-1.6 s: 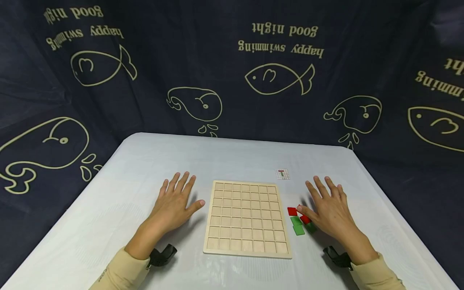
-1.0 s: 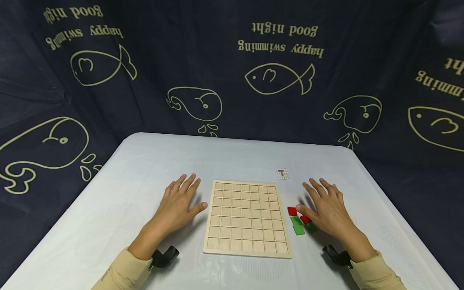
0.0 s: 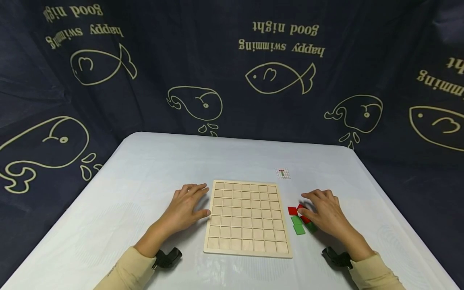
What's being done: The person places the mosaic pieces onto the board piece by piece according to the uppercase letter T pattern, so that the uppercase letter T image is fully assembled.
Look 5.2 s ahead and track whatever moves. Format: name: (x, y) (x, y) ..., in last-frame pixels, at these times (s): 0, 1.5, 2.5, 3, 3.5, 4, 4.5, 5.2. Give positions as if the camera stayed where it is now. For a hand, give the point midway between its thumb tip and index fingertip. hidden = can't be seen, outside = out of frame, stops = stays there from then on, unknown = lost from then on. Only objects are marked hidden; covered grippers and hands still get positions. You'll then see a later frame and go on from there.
red square mosaic tile: (301, 207) (301, 207) (302, 208) (302, 207) (295, 203) (285, 200) (272, 198) (258, 197)
left hand: (209, 201) (213, 207) stops
right hand: (302, 204) (304, 211) (306, 212) (306, 211) (299, 205) (289, 202) (275, 200) (261, 199)

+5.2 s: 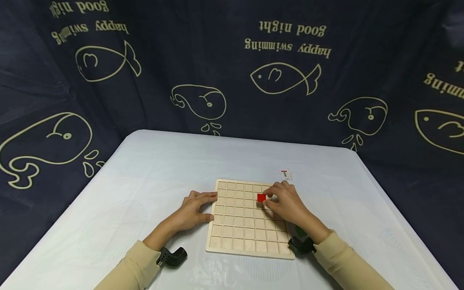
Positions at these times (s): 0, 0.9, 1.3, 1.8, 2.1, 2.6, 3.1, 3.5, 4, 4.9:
red square mosaic tile: (262, 197) (248, 194) (245, 193) (243, 193) stops
right hand: (264, 200) (250, 196) (248, 194) (244, 194) (242, 195) (242, 196) (242, 196) (241, 197) (241, 196) (249, 194)

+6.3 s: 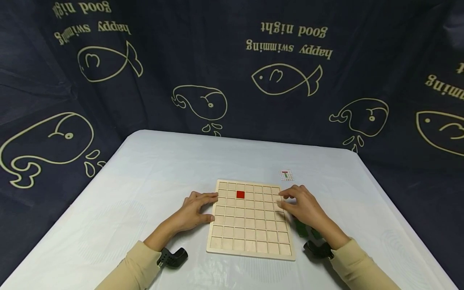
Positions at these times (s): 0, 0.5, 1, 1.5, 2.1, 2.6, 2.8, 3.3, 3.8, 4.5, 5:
red square mosaic tile: (297, 211) (297, 211) (297, 211) (297, 211) (296, 213) (296, 213) (296, 213) (296, 212) (293, 210) (282, 204) (273, 199)
right hand: (280, 201) (287, 208) (291, 211) (293, 214) (298, 215) (300, 215) (300, 215) (300, 215) (296, 212) (285, 207) (276, 202)

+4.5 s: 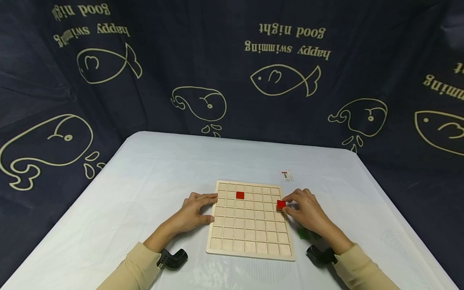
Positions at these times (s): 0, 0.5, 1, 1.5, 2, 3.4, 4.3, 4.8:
red square mosaic tile: (281, 205) (273, 200) (265, 198) (260, 196) (254, 196) (249, 196) stops
right hand: (285, 207) (276, 203) (267, 201) (262, 198) (257, 197) (251, 198) stops

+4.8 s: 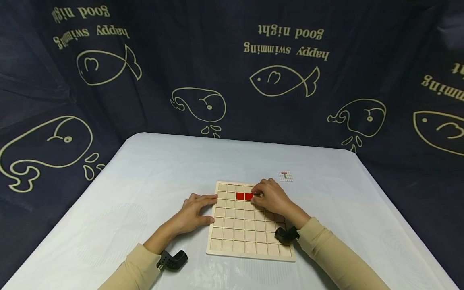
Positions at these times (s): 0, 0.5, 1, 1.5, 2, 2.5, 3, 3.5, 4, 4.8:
right hand: (252, 198) (257, 197) (268, 197) (283, 200) (297, 205) (307, 212) (315, 219) (322, 224) stops

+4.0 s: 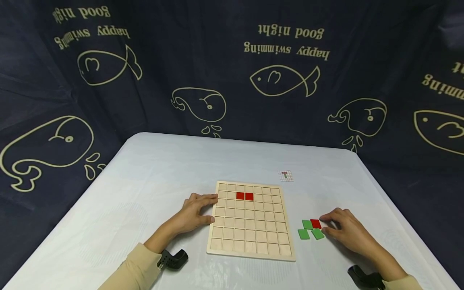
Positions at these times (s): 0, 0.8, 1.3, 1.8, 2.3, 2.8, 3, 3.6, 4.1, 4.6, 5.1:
red square mosaic tile: (315, 224) (315, 223) (316, 222) (313, 217) (303, 212) (294, 206) (288, 204) (275, 199) (268, 196) (262, 195) (259, 196)
right hand: (324, 227) (321, 225) (320, 225) (317, 221) (308, 215) (298, 210) (292, 207) (280, 201) (271, 198) (265, 197) (262, 198)

